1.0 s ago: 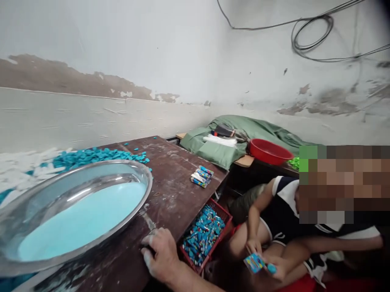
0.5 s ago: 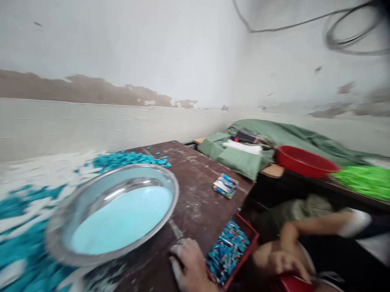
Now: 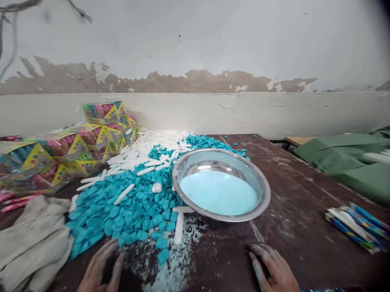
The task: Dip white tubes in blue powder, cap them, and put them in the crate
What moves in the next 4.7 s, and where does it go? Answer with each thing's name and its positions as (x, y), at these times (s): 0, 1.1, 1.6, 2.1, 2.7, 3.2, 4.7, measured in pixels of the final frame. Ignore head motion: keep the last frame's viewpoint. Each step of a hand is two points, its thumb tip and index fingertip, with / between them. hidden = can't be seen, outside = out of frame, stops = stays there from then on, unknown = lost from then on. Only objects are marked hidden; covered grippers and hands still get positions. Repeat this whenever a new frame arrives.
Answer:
white plastic tube: (124, 194) (124, 194) (128, 187) (167, 228) (244, 243) (214, 190) (206, 195)
left hand: (121, 258)/(119, 244) (114, 250)/(115, 238) (126, 191)/(130, 189) (164, 231)/(160, 224) (201, 234)/(199, 229) (190, 198)/(190, 202) (189, 197)/(187, 208)

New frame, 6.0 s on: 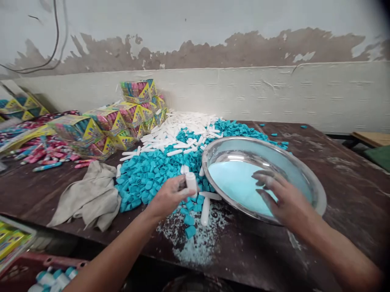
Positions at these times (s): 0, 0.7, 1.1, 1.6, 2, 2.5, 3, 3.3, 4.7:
white plastic tube: (191, 184) (167, 221) (169, 225) (180, 235) (184, 236) (183, 227) (169, 229) (173, 222) hidden
blue plastic cap: hidden hidden (200, 217) (188, 226) (192, 231) (189, 223) (177, 221) (178, 213) hidden
left hand: (197, 189)/(199, 189) (172, 226)/(173, 227) (173, 231)/(175, 232) (179, 248)/(182, 248) (194, 241)/(187, 243) (189, 228)/(185, 235) (179, 231)/(176, 234) (188, 231)/(187, 228) outside

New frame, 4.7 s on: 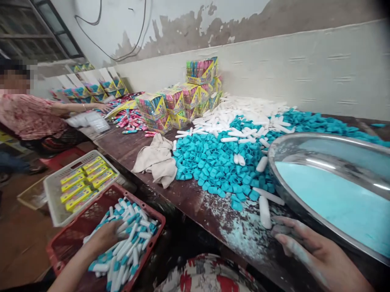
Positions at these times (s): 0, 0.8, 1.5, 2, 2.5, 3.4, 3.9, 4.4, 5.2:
white plastic tube: (265, 212) (267, 211) (335, 207) (323, 202) (321, 200) (340, 202) (359, 193) (313, 192) (215, 196)
left hand: (128, 235)/(126, 230) (261, 217)/(260, 204) (312, 195)/(296, 200) (312, 195)/(298, 200) (309, 194)/(298, 202) (313, 192)/(296, 197) (342, 198)/(341, 198) (312, 198)/(320, 199) (220, 203)/(221, 203)
right hand: (279, 236)/(272, 222) (272, 218)/(266, 215) (354, 211)/(344, 215) (334, 209)/(320, 205) (321, 212)/(312, 208) (351, 218)/(341, 212) outside/(362, 189) outside/(384, 208) (251, 186)/(243, 180)

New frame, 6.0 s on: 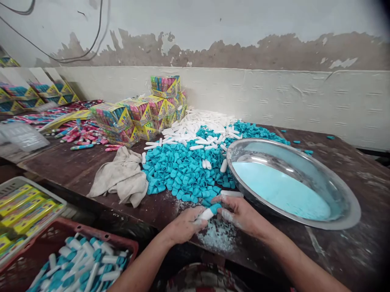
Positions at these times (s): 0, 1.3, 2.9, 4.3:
white plastic tube: (206, 215) (185, 205) (83, 273) hidden
white plastic tube: (232, 194) (232, 194) (232, 194) (230, 211)
blue plastic cap: (216, 208) (191, 198) hidden hidden
left hand: (208, 223)/(208, 226) (195, 205)/(191, 209) (99, 271)/(90, 278) (238, 225)/(235, 221)
right hand: (218, 211)/(214, 209) (219, 191)/(218, 192) (226, 227)/(221, 216) (239, 220)/(237, 212)

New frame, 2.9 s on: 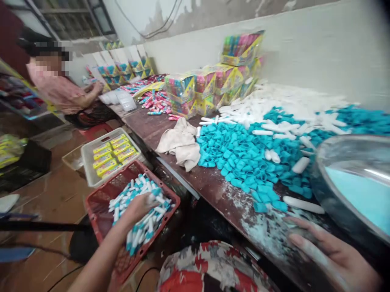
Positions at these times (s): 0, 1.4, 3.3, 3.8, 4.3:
white plastic tube: (303, 204) (299, 222) (346, 218) (351, 219) (352, 209)
left hand: (159, 203)/(153, 204) (326, 248)/(315, 240) unknown
right hand: (292, 236)/(284, 221) (328, 243)/(326, 231) (379, 232)/(362, 223) outside outside

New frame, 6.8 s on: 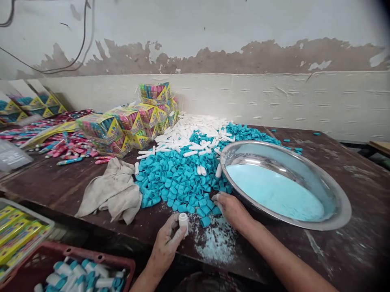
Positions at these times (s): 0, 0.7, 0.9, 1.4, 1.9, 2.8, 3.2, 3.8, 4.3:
white plastic tube: (183, 224) (185, 225) (186, 224) (193, 221) (200, 230) (202, 231) (181, 224) (176, 228) (178, 229)
blue plastic cap: hidden hidden hidden (202, 215) (210, 223) (209, 226) (188, 214) (183, 220) (184, 220)
left hand: (184, 225)/(187, 222) (187, 227)/(189, 223) (188, 226)/(190, 221) (196, 223)/(198, 218) (201, 234)/(203, 239) (198, 232)/(197, 229) (189, 222)/(184, 224) (185, 226)/(183, 227) (187, 225)/(184, 228)
right hand: (216, 201)/(211, 204) (206, 198)/(207, 196) (202, 204)/(202, 202) (206, 215)/(203, 215) (212, 224)/(216, 228) (218, 231)/(215, 229) (226, 206)/(221, 208) (208, 214)/(206, 210) (216, 212)/(209, 203)

